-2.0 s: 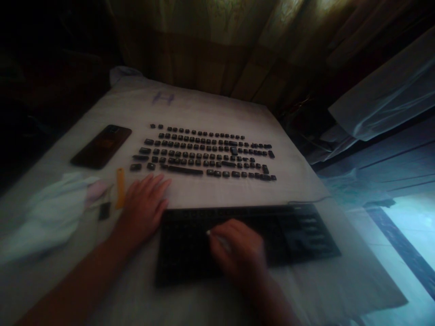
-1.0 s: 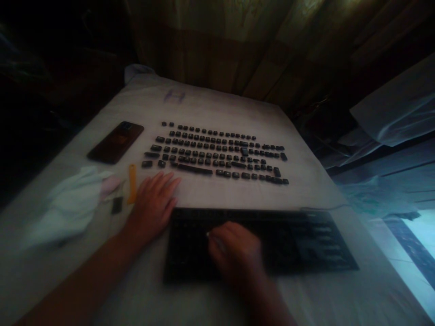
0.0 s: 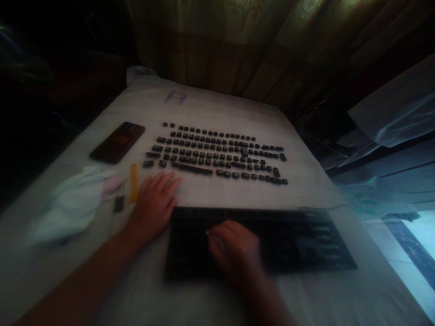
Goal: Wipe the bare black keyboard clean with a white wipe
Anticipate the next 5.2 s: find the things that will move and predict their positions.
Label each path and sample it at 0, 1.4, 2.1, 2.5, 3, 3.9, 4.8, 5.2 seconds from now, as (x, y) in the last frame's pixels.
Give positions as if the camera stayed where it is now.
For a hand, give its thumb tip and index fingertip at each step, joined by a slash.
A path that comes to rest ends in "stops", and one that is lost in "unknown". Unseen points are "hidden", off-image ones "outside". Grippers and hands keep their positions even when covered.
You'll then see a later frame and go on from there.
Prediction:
small rolled white wipe: (208, 234) (200, 233) (200, 235) (204, 233) (192, 234) (191, 234) (202, 229) (183, 234)
right hand: (215, 233)/(209, 239) (208, 233)/(201, 241) (208, 232)/(202, 241) (211, 232)/(205, 238) (200, 232)/(194, 239) (199, 232)/(193, 240) (211, 229)/(203, 235) (190, 233)/(183, 239)

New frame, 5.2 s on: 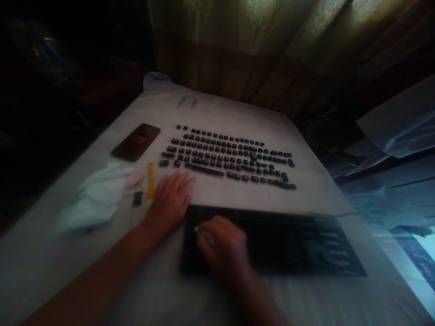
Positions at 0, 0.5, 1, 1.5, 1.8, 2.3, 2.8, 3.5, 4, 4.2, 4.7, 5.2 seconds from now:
small rolled white wipe: (197, 230) (194, 229) (193, 229) (194, 229) (215, 237) (194, 241) (192, 240) (192, 241) (218, 240) (211, 241) (207, 241) (205, 241)
right hand: (204, 229)/(197, 234) (202, 229)/(196, 237) (201, 228)/(195, 235) (202, 227)/(196, 233) (222, 237)/(216, 244) (202, 241)/(195, 247) (201, 238)/(195, 249) (201, 238)/(194, 247) (227, 240)/(220, 245) (218, 241)/(212, 246) (213, 243)/(206, 247) (213, 240)/(207, 247)

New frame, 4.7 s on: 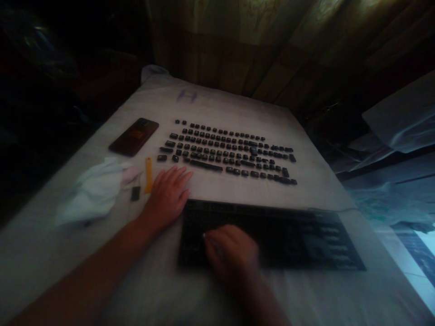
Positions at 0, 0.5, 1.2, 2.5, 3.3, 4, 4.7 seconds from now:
small rolled white wipe: (205, 235) (203, 236) (203, 235) (204, 235) (203, 236) (218, 235) (213, 235)
right hand: (210, 237)/(204, 241) (211, 234)/(204, 241) (211, 234)/(204, 242) (210, 234)/(204, 241) (211, 234)/(205, 242) (227, 233)/(220, 239) (219, 235)/(212, 241)

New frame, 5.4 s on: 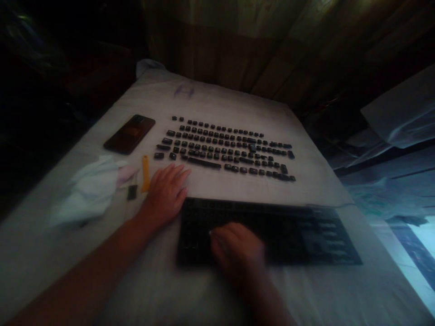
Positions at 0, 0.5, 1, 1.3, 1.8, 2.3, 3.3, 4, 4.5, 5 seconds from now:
small rolled white wipe: (211, 233) (217, 233) (228, 232) (221, 234) (219, 234) (219, 234) (219, 233) (232, 234) (228, 233) (227, 234)
right hand: (217, 232)/(211, 239) (225, 232)/(218, 237) (237, 232)/(230, 237) (229, 234)/(222, 238) (227, 232)/(220, 239) (227, 233)/(220, 240) (226, 232)/(219, 237) (241, 234)/(234, 239) (236, 233)/(228, 239) (234, 234)/(227, 241)

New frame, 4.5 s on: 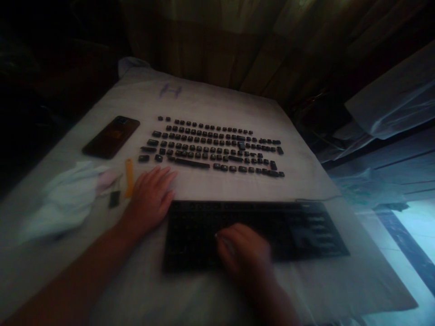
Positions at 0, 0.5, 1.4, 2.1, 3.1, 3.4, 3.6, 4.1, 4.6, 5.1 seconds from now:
small rolled white wipe: (217, 235) (216, 236) (216, 236) (237, 236) (215, 233) (214, 232) (215, 233) (215, 233) (215, 233) (237, 232)
right hand: (225, 235)/(217, 241) (223, 236)/(216, 243) (224, 234)/(216, 240) (243, 235)/(238, 241) (223, 232)/(217, 238) (222, 232)/(215, 239) (221, 232)/(215, 238) (221, 232)/(215, 238) (224, 233)/(216, 238) (245, 231)/(238, 236)

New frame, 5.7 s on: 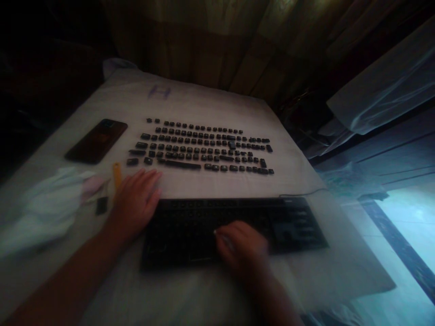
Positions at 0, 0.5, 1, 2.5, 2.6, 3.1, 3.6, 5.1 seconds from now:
small rolled white wipe: (216, 233) (215, 231) (216, 231) (223, 232) (223, 232) (223, 232) (223, 231) (231, 231)
right hand: (223, 231)/(217, 237) (222, 230)/(216, 236) (222, 230)/(216, 235) (231, 230)/(224, 235) (230, 230)/(223, 235) (231, 230)/(224, 236) (229, 231)/(223, 235) (239, 230)/(233, 235)

